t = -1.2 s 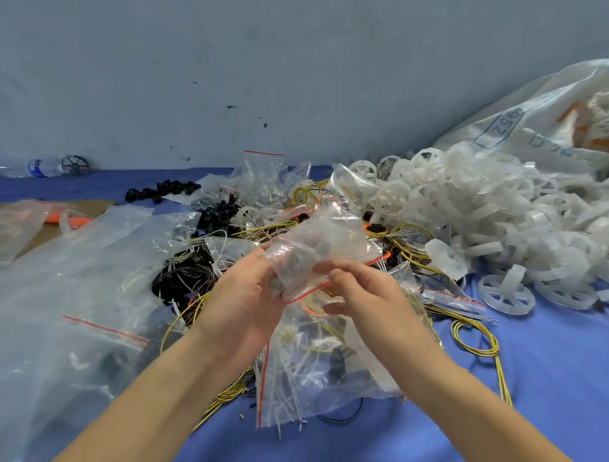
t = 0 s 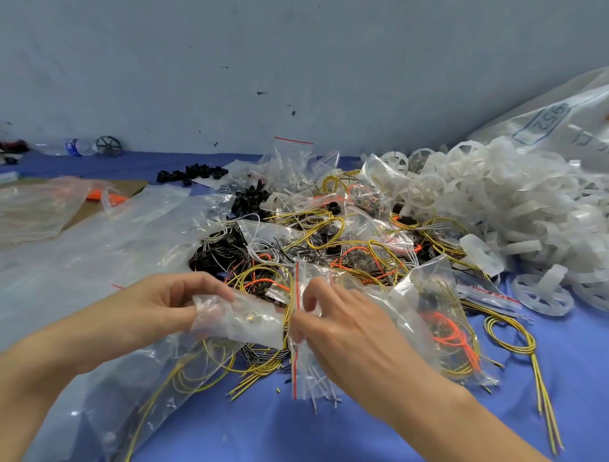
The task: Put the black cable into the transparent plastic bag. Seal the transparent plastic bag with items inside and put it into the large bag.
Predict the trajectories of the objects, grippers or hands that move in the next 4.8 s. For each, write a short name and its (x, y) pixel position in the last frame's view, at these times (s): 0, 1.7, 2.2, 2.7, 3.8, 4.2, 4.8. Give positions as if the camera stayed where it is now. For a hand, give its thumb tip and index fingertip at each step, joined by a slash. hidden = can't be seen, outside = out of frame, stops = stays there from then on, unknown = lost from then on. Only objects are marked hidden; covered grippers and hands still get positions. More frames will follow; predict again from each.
small clear packet of parts: (240, 320) hidden (344, 319) hidden hidden hidden hidden
filled clear zip bag with red stripe: (400, 329) (423, 335) (377, 343) (381, 340) (370, 254) (393, 258) (376, 216)
right hand: (320, 343)/(299, 338) (315, 319)/(306, 318) (383, 249)/(363, 239) (312, 248)/(325, 279) (463, 183)/(471, 160) (486, 166)/(509, 144) (494, 167)/(456, 181)

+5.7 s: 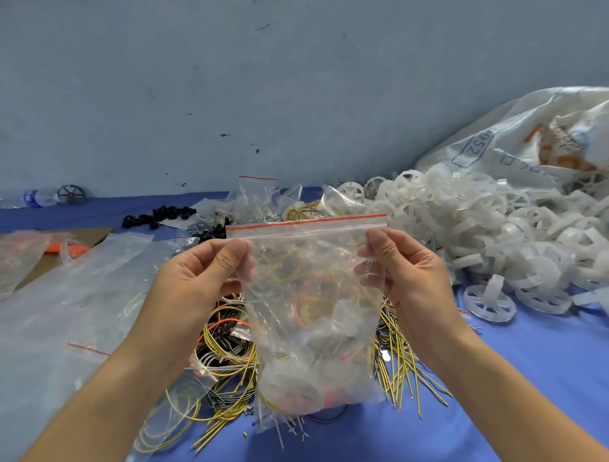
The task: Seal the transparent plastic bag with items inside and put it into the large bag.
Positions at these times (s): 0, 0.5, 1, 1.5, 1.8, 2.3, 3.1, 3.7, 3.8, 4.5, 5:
filled clear zip bag with red stripe: (312, 314) (319, 315) (323, 336) (318, 335) (315, 336) (317, 337) (298, 325) (332, 320) (337, 321) (349, 319) (349, 325)
left hand: (241, 243)/(256, 251) (252, 246)/(261, 240) (301, 253)/(315, 262) (298, 247)/(308, 255) (309, 257)/(316, 258) (317, 268)/(318, 264) (254, 246)/(256, 245) (324, 234)/(317, 240) (368, 232)/(352, 237) (392, 233)/(361, 237) (384, 230)/(358, 235)
right hand: (371, 233)/(359, 236) (383, 241)/(387, 192) (330, 259)/(323, 261) (324, 269)/(319, 261) (318, 272)/(312, 264) (320, 265)/(314, 263) (348, 254)/(342, 254) (375, 228)/(364, 235) (375, 227)/(367, 232) (384, 226)/(366, 233) (389, 227)/(367, 234)

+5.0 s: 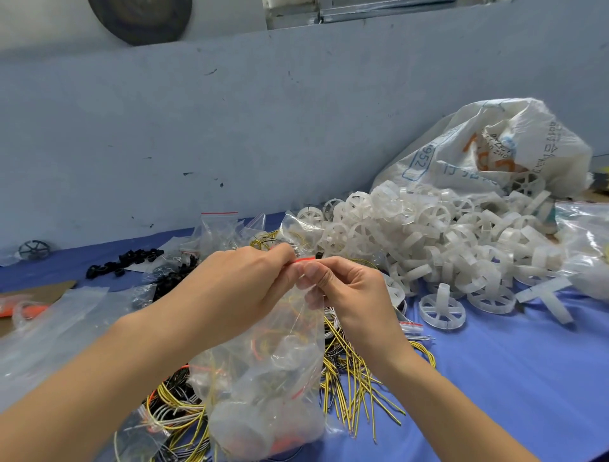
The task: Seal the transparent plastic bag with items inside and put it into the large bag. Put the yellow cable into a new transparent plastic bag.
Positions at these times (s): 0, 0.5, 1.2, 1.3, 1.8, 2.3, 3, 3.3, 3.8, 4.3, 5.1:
filled clear zip bag with red stripe: (266, 367) (263, 367) (264, 357) (261, 357) (275, 342) (435, 250) (529, 217) (524, 221) (507, 231) stops
left hand: (302, 266)/(286, 271) (284, 273)/(266, 277) (226, 287)/(211, 298) (215, 289)/(205, 299) (182, 277)/(194, 273) (356, 141)/(358, 157) (501, 165)/(497, 169) (511, 169)/(500, 180) (340, 164)/(339, 164) (31, 324)/(38, 329) (19, 352)/(27, 346)
right hand: (307, 263)/(294, 269) (302, 264)/(295, 275) (309, 260)/(302, 272) (311, 260)/(304, 272) (328, 251)/(321, 265) (552, 133)/(534, 148) (593, 178)/(587, 187) (585, 173)/(596, 160) (340, 138)/(337, 130) (92, 294)/(101, 279) (103, 327)/(104, 313)

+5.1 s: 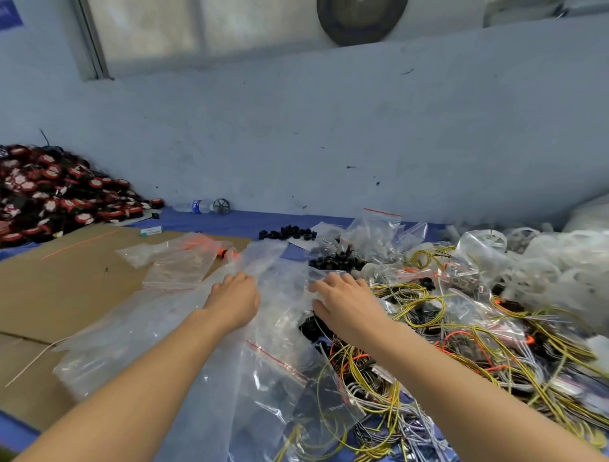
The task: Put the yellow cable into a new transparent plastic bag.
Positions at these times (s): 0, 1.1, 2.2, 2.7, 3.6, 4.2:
clear plastic bag: (284, 300) (558, 348) (599, 427) (608, 418) (600, 452) (600, 452)
coiled yellow cable: hidden hidden hidden (463, 350) (470, 364) (473, 351)
left hand: (250, 291)/(250, 287) (467, 325)/(473, 332) (479, 399)/(464, 411) (458, 344)/(458, 347) (442, 361)/(451, 367) (446, 339)/(446, 321)
right hand: (314, 295)/(310, 282) (520, 287)/(535, 291) (486, 348)/(474, 320) (479, 350)/(477, 328) (482, 359)/(459, 351) (496, 343)/(479, 351)

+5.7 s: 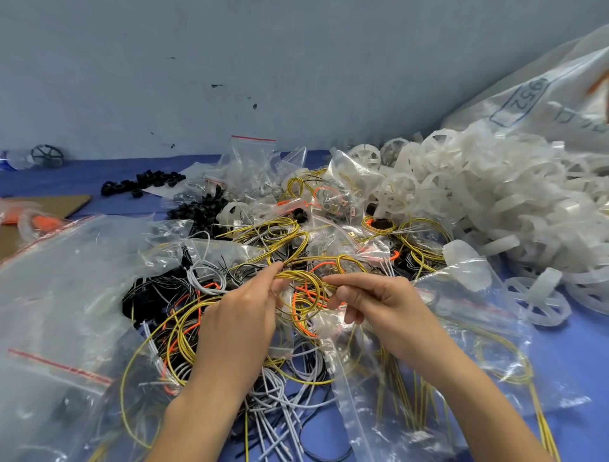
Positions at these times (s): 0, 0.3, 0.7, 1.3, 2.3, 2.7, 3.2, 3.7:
clear plastic bag: (442, 362) (442, 362) (442, 362) (442, 362) (442, 362) (445, 373) (461, 353) (459, 350)
coiled yellow cable: (303, 291) (307, 288) (318, 275) (288, 277) (332, 277) (253, 292) (291, 368) (341, 407)
left hand: (280, 285)/(284, 260) (289, 274)/(297, 259) (281, 265)/(296, 256) (264, 254)/(272, 239) (311, 293)/(325, 308) (240, 311)/(248, 338) (265, 366)/(259, 411) (318, 389)/(301, 438)
right hand: (339, 291)/(323, 279) (335, 290)/(323, 282) (350, 272)/(340, 268) (312, 310)/(301, 296) (339, 281)/(326, 280) (306, 377)/(329, 339) (338, 387)/(360, 355) (381, 366)/(383, 378)

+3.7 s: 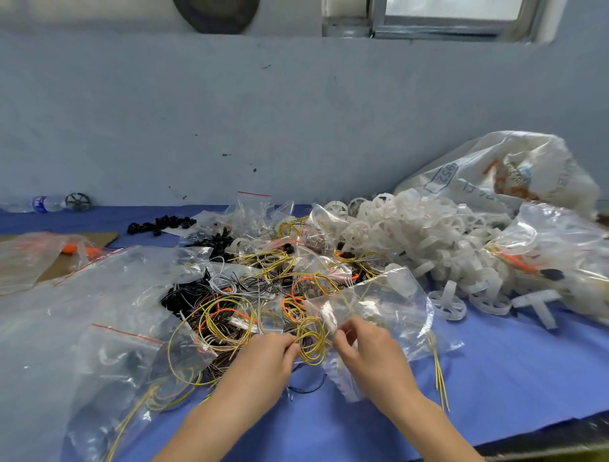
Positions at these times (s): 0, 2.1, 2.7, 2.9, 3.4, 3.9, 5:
clear plastic bag: (383, 322) (371, 329) (358, 330) (360, 329) (354, 326) (355, 328) (335, 314)
coiled yellow cable: (310, 340) (379, 318) (379, 315) (379, 312) (374, 313) (374, 313) (344, 305)
coiled white cable: hidden (267, 367) (267, 367) (267, 367) (267, 367) (268, 363) (261, 285)
left hand: (298, 341)/(287, 365) (313, 303)/(319, 311) (280, 276)/(287, 273) (281, 295)/(291, 287) (213, 277)/(232, 268) (254, 345)/(281, 327) (237, 282)/(241, 251)
right hand: (336, 331)/(338, 340) (324, 306)/(311, 296) (335, 296)/(319, 303) (336, 294)/(320, 302) (291, 330)/(279, 333) (302, 318)/(292, 335) (272, 289)/(271, 305)

